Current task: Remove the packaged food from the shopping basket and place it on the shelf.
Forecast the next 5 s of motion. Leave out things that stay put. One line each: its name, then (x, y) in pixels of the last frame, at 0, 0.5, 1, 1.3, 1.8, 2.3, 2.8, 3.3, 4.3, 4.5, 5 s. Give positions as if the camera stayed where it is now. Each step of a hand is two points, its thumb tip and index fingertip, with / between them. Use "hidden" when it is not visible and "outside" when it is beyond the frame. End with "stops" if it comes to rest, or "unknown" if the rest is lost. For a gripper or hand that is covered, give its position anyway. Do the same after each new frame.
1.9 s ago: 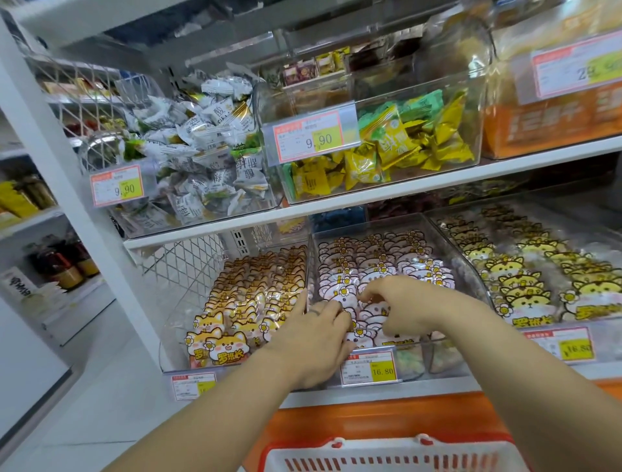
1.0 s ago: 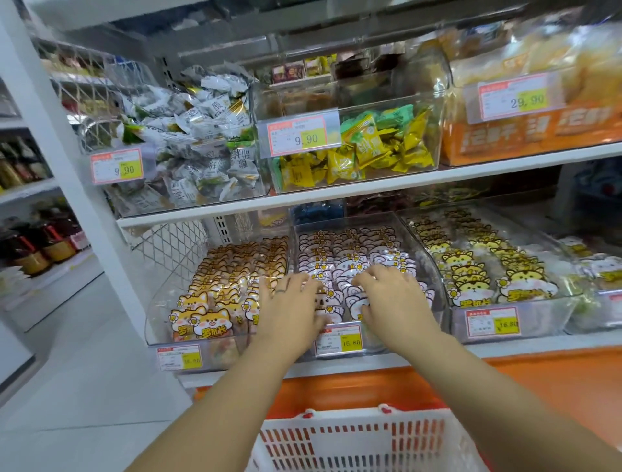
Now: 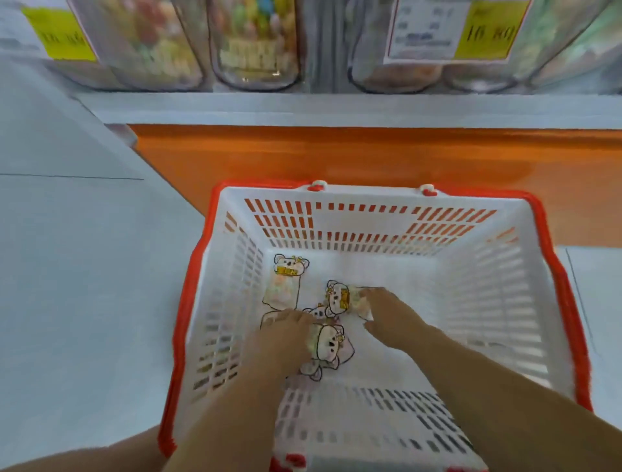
koala candy pouch: (285, 282) (285, 282) (285, 282) (289, 277) (315, 274) (335, 273) (448, 121) hidden outside outside outside
koala candy pouch: (326, 343) (316, 337) (346, 289) (348, 293) (331, 296) (352, 270) (579, 28) hidden outside outside outside
koala candy pouch: (350, 300) (359, 308) (387, 292) (380, 290) (352, 294) (380, 276) (594, 216) hidden hidden hidden outside
left hand: (305, 352)/(313, 323) (319, 339)/(305, 331) (358, 323)/(356, 301) (292, 298)/(282, 275) (311, 290)/(303, 283) (335, 281)/(340, 266) (559, 176)/(449, 158) outside outside outside outside
right hand: (365, 320)/(361, 293) (350, 328)/(371, 302) (375, 288)/(386, 299) (371, 284)/(374, 289) (338, 283)/(364, 294) (368, 266)/(359, 274) (484, 185)/(463, 113) unknown

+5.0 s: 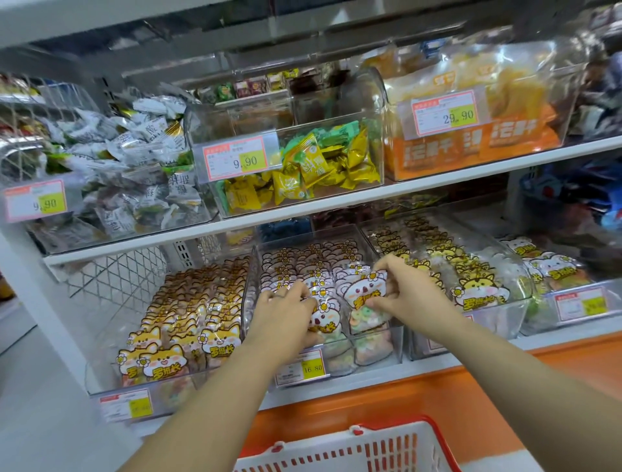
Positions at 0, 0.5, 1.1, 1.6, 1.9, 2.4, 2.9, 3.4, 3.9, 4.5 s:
koala candy pouch: (326, 326) (335, 327) (335, 333) (340, 334) (338, 335) (338, 339) (332, 342) stops
koala candy pouch: (368, 304) (367, 327) (369, 334) (368, 335) (366, 334) (373, 342) (368, 351) stops
left hand: (322, 338)/(312, 309) (335, 335)/(328, 305) (338, 337)/(330, 303) (333, 336)/(329, 300) (333, 333)/(329, 298) (335, 335)/(330, 306) (319, 325)/(318, 311) (323, 329)/(320, 324) (277, 468)/(290, 456) outside
right hand: (364, 306)/(372, 278) (381, 311)/(365, 303) (382, 313)/(374, 316) (386, 314)/(377, 320) (389, 317)/(376, 319) (380, 318)/(372, 311) (347, 313)/(340, 319) (352, 323)/(343, 326) (333, 436)/(323, 429) outside

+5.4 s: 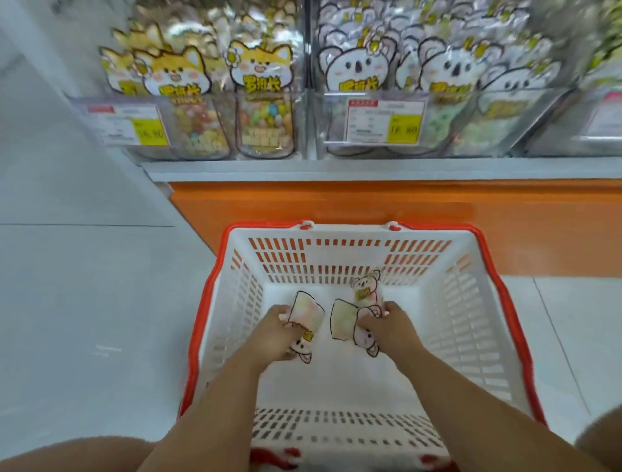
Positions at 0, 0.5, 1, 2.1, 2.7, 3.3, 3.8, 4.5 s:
koala candy pouch: (367, 292) (424, 229) (501, 14) (348, 52) (339, 82) (352, 84) hidden hidden
koala candy pouch: (353, 326) (402, 288) (418, 109) (234, 35) (243, 33) (243, 47) outside outside
koala candy pouch: (304, 324) (380, 302) hidden (149, 4) (159, 12) (163, 24) outside outside
left hand: (305, 333)/(298, 316) (410, 290)/(375, 229) (361, 201)/outside (228, 49)/(220, 41) (245, 54)/(240, 46) (246, 64)/(238, 46) outside outside
right hand: (359, 324)/(371, 318) (373, 269)/(383, 248) outside/(346, 78) (356, 49)/(370, 6) (348, 94)/(361, 73) (330, 41)/(332, 10) (405, 12)/outside (559, 11)/outside

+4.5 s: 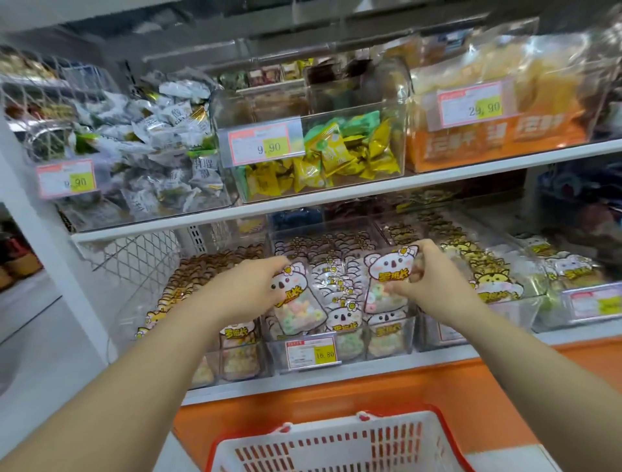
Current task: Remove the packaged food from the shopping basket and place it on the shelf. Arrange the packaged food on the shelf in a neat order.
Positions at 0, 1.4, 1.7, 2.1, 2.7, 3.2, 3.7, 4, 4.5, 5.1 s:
koala candy pouch: (389, 281) (379, 319) (380, 321) (380, 323) (385, 319) (381, 322) (378, 311) hidden hidden hidden
koala candy pouch: (295, 299) (305, 322) (306, 323) (304, 325) (284, 322) (282, 326) hidden hidden hidden hidden
left hand: (285, 292)/(290, 276) (301, 323)/(298, 310) (300, 328)/(296, 316) (301, 330)/(298, 320) (350, 327)/(345, 296) (347, 336)/(341, 313) (237, 319)/(246, 309) (201, 346)/(206, 328) (202, 347)/(210, 321) (167, 333)/(178, 318)
right hand: (385, 287)/(408, 268) (389, 300)/(375, 303) (392, 308)/(381, 307) (393, 309)/(382, 308) (385, 320)/(390, 302) (391, 307)/(392, 303) (257, 323)/(255, 321) (227, 333)/(218, 320) (224, 335)/(219, 321) (151, 369)/(179, 349)

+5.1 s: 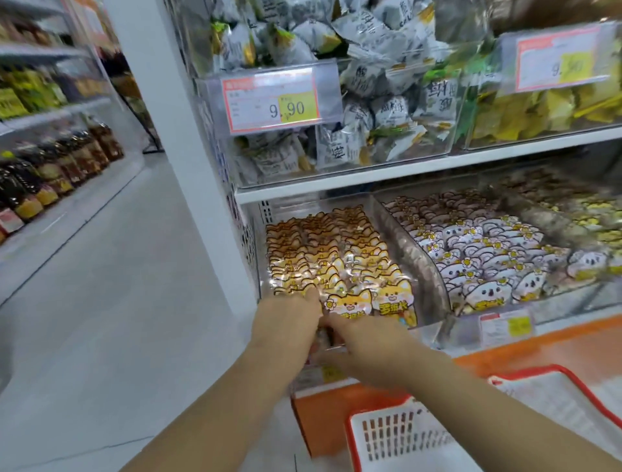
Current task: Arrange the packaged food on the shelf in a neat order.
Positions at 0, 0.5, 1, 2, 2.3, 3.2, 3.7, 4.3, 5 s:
left hand: (304, 312)/(308, 294) (301, 337)/(303, 312) (305, 321)/(308, 287) (330, 326)/(304, 269) (335, 336)/(303, 269) (317, 320)/(293, 257) (350, 324)/(312, 247) (382, 310)/(359, 248) (371, 253)/(362, 224)
right hand: (313, 357)/(321, 330) (330, 387)/(361, 345) (317, 330)/(332, 300) (324, 270)/(315, 254) (317, 281)/(319, 260) (310, 246)/(317, 222) (349, 262)/(350, 234) (380, 303)/(373, 281) (400, 303)/(380, 257)

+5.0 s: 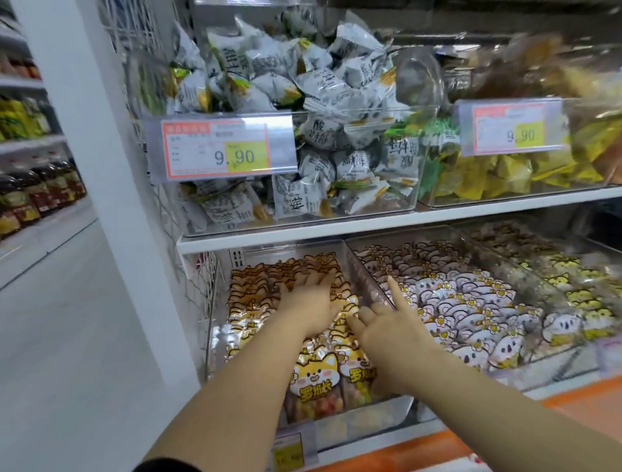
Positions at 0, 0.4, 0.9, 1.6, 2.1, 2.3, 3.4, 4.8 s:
left hand: (342, 305)/(334, 272) (356, 309)/(344, 306) (302, 293)/(284, 272) (296, 302)/(289, 282) (308, 302)/(305, 279) (311, 305)/(305, 284) (442, 340)/(451, 333) (387, 297)/(374, 279)
right hand: (371, 365)/(350, 310) (371, 362)/(350, 305) (316, 384)/(317, 285) (327, 295)/(318, 295) (329, 325)/(319, 292) (321, 315)/(325, 288) (477, 354)/(459, 343) (394, 270)/(388, 267)

